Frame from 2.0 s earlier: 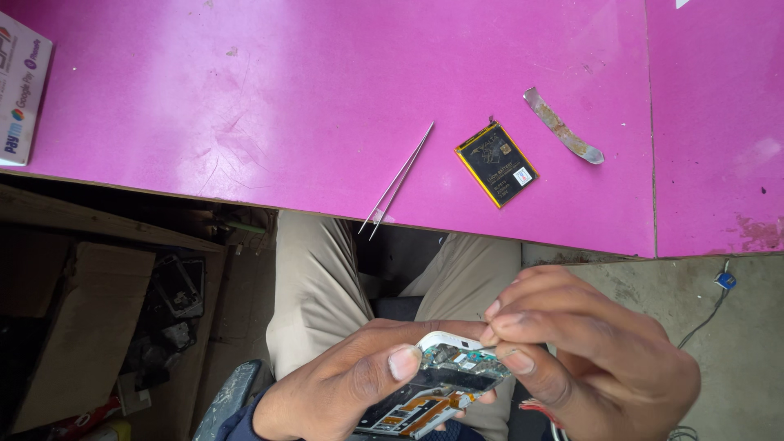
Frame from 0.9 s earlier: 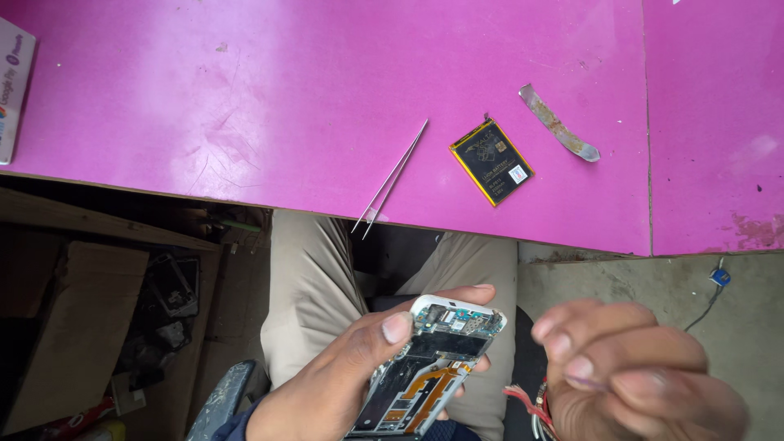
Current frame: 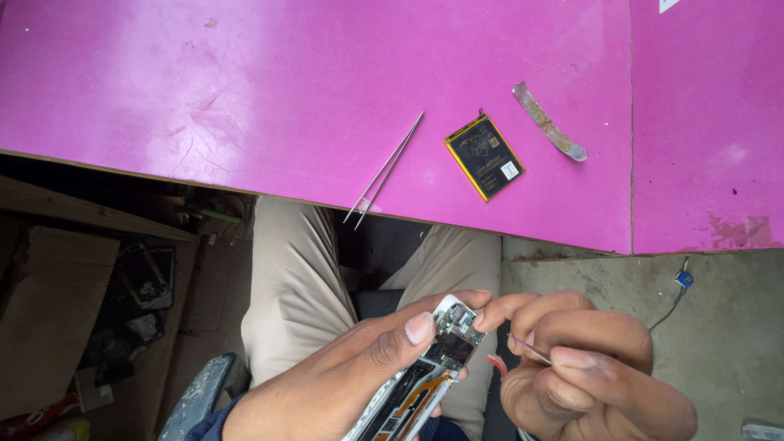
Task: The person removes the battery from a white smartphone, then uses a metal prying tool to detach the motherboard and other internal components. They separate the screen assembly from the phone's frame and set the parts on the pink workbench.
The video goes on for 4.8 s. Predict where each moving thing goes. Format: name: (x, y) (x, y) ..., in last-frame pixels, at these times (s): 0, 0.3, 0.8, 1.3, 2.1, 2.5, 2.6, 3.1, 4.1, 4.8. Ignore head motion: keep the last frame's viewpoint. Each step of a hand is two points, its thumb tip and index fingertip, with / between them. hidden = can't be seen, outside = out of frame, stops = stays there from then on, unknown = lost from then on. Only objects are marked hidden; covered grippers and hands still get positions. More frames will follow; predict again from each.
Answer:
white smartphone: (413, 386) (411, 392) (395, 371) (394, 376) (386, 355) (382, 353) (381, 351) (383, 349) (388, 314) (393, 319)
phone motherboard: (454, 338) (456, 339) (431, 311) (435, 317) (422, 297) (421, 296) (421, 300) (422, 312) (420, 353) (424, 333)
small pointed metal blade: (534, 352) (535, 321) (508, 274) (482, 241) (505, 254) (504, 279) (507, 286) (499, 260) (526, 342) (551, 317)
left hand: (418, 317)/(476, 304) (424, 317)/(493, 312) (379, 285)/(453, 270) (382, 289)/(452, 265) (367, 278)/(435, 251) (358, 269)/(438, 249) (355, 267)/(436, 249) (354, 259)/(434, 238) (348, 273)/(435, 242) (353, 315)/(441, 242)
right hand: (565, 380)/(570, 339) (567, 347)/(571, 307) (516, 291)/(526, 280) (485, 284)/(502, 251) (433, 338)/(513, 277) (433, 330)/(505, 286) (429, 332)/(507, 292) (459, 333)/(509, 267) (457, 379)/(542, 364) (476, 352)/(560, 323)

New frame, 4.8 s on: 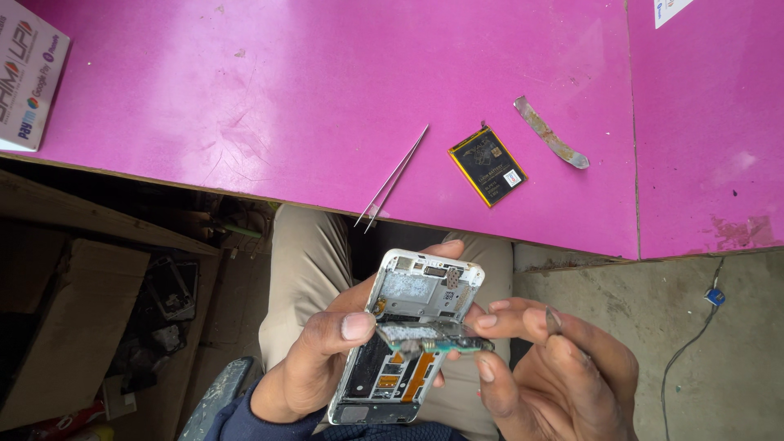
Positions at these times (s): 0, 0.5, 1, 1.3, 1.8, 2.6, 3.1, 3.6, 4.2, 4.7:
white smartphone: (401, 322) (406, 339) (411, 332) (413, 338) (408, 341) (339, 296) (362, 315) (326, 318) (326, 324) (325, 332)
phone motherboard: (430, 337) (435, 321) (435, 360) (443, 363) (442, 362) (311, 240) (330, 271) (290, 275) (296, 273) (307, 274)
small pointed metal blade: (552, 322) (566, 302) (574, 291) (529, 242) (464, 200) (373, 339) (418, 350) (402, 362) (381, 376) (437, 363)
left hand: (362, 314)/(448, 251) (365, 313)/(448, 252) (381, 319)/(456, 264) (397, 327)/(453, 258) (390, 315)/(440, 237) (281, 254)/(350, 201) (306, 284)/(338, 236) (226, 339)/(350, 210) (235, 314)/(372, 229) (230, 298)/(394, 214)
right hand: (482, 358)/(559, 326) (491, 354)/(579, 309) (512, 348)/(593, 295) (466, 318)/(545, 258) (482, 271)/(484, 202) (344, 392)/(377, 353) (404, 377)/(424, 367) (345, 402)/(350, 400) (357, 413)/(379, 398) (417, 395)/(448, 373)

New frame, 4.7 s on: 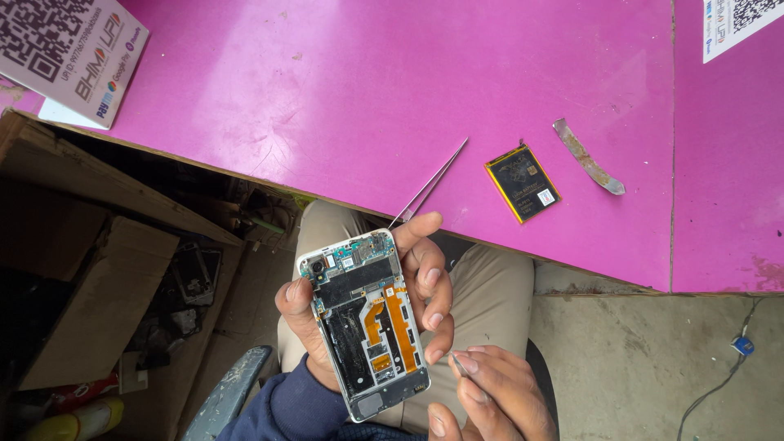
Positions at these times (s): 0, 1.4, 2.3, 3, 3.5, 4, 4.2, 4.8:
white smartphone: (363, 323) (426, 367) (410, 365) (413, 346) (420, 346) (423, 345) (423, 343) (412, 345)
phone motherboard: (350, 268) (448, 391) (442, 400) (433, 386) (441, 388) (440, 389) (440, 384) (421, 394)
small pointed metal blade: (459, 366) (547, 342) (547, 389) (502, 323) (481, 306) (481, 282) (478, 293) (490, 364)
left hand: (283, 283)/(432, 221) outside/(487, 279) outside/(476, 304) (418, 366)/(487, 290) (434, 367)/(494, 291) (432, 368)/(487, 289) (429, 365)/(486, 282) (396, 362)/(480, 279)
right hand: (437, 396)/(471, 377) (470, 368)/(556, 359) (488, 391)/(555, 382) (475, 353)/(505, 334) (462, 353)/(493, 320) (456, 353)/(494, 298) (453, 351)/(489, 309) (508, 367)/(522, 358)

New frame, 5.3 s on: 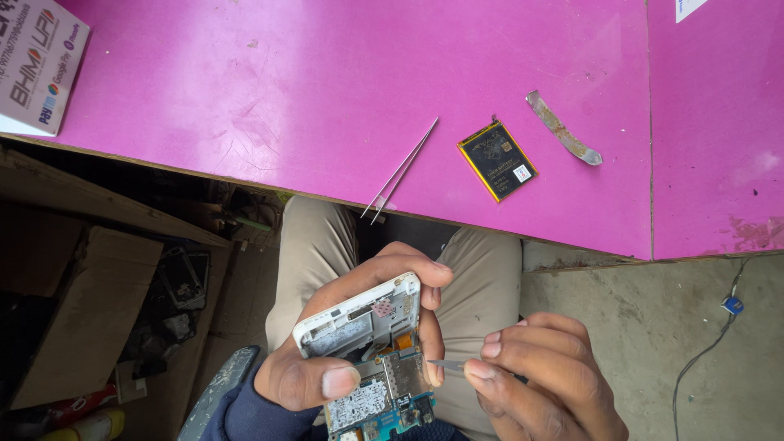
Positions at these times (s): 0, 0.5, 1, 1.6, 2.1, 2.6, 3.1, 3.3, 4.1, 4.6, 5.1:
white smartphone: (366, 343) (320, 321) (323, 317) (386, 338) (388, 338) (399, 331) (396, 340) (396, 339) (422, 340) (420, 342) (414, 354)
phone motherboard: (379, 397) (301, 390) (318, 390) (406, 278) (410, 277) (402, 292) (371, 312) (360, 321) (393, 398) (392, 401) (389, 408)
small pointed metal blade: (453, 365) (470, 401) (487, 414) (470, 208) (470, 211) (499, 242) (506, 313) (481, 329) (473, 397) (468, 402) (457, 407)
left hand: (334, 375)/(443, 274) (259, 344)/(398, 283) (267, 341)/(400, 265) (355, 234)/(429, 231) (359, 237)/(402, 212) (407, 318)/(415, 292) (369, 333)/(390, 304) (361, 337)/(378, 308) (411, 403)/(407, 381) (428, 398)/(406, 386) (427, 402)/(407, 393)
right hand: (465, 369)/(474, 367) (480, 386)/(498, 398) (484, 386)/(491, 401) (448, 291)/(478, 225) (459, 288)/(479, 222) (498, 300)/(511, 261) (509, 330)/(530, 301) (497, 339)/(508, 321) (483, 412)/(506, 394) (478, 410)/(502, 399) (469, 408)/(478, 401)

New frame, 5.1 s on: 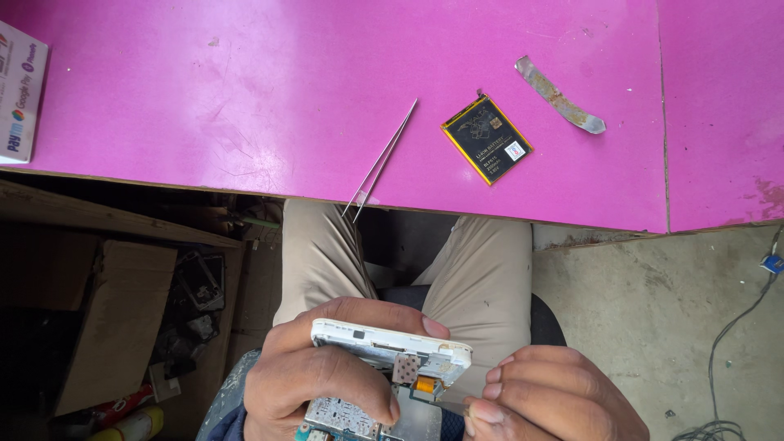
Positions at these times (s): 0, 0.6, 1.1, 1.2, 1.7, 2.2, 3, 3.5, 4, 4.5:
white smartphone: (392, 361) (393, 354) (381, 311) (380, 319) (348, 308) (331, 310) (305, 315) (227, 204) (256, 204) (253, 188)
phone motherboard: (366, 421) (357, 424) (363, 309) (365, 312) (403, 262) (480, 163) (491, 173) (503, 182) (503, 171) (503, 171)
small pointed metal blade: (454, 407) (461, 396) (454, 300) (434, 295) (510, 201) (558, 131) (545, 144) (553, 161) (566, 161) (561, 171)
left hand: (404, 413)/(388, 402) (398, 419)/(387, 399) (363, 328)/(369, 303) (366, 327)/(371, 300) (292, 294)/(351, 257) (271, 277)/(323, 237) (202, 259)/(280, 196) (128, 155)/(225, 104) (174, 168)/(254, 126) (165, 166)/(253, 122)
right hand: (469, 406)/(475, 401) (467, 405)/(492, 396) (435, 346)/(452, 324) (407, 338)/(427, 313) (452, 282)/(501, 223) (502, 182)/(545, 132) (489, 190)/(533, 157) (497, 199)/(539, 168) (510, 205)/(551, 175) (533, 208)/(549, 182)

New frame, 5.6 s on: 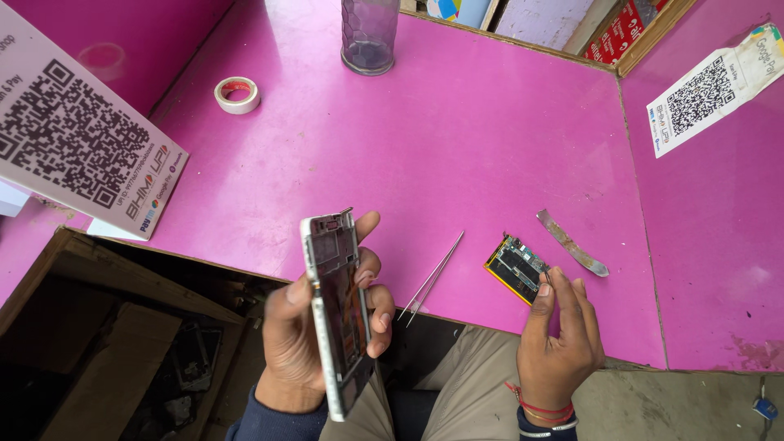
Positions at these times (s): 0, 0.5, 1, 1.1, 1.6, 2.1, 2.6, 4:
white smartphone: (339, 312) (367, 295) (364, 293) (367, 304) (382, 323) (390, 336) (394, 338) (315, 325)
small pointed metal blade: (548, 272) (549, 279) (555, 281) (564, 287) (469, 273) (468, 287) (464, 283) (418, 354)
left hand: (304, 278)/(373, 223) (359, 278)/(351, 212) (282, 247)/(371, 218) (287, 252)/(383, 226) (297, 289)/(389, 246) (309, 319)/(387, 279) (315, 324)/(382, 281) (195, 332)/(326, 258)
right hand: (547, 289)/(557, 270) (547, 290)/(556, 280) (562, 291)/(569, 282) (569, 296)/(576, 289) (481, 289)/(501, 269) (474, 304)/(484, 282) (468, 309)/(480, 285) (419, 361)/(433, 351)

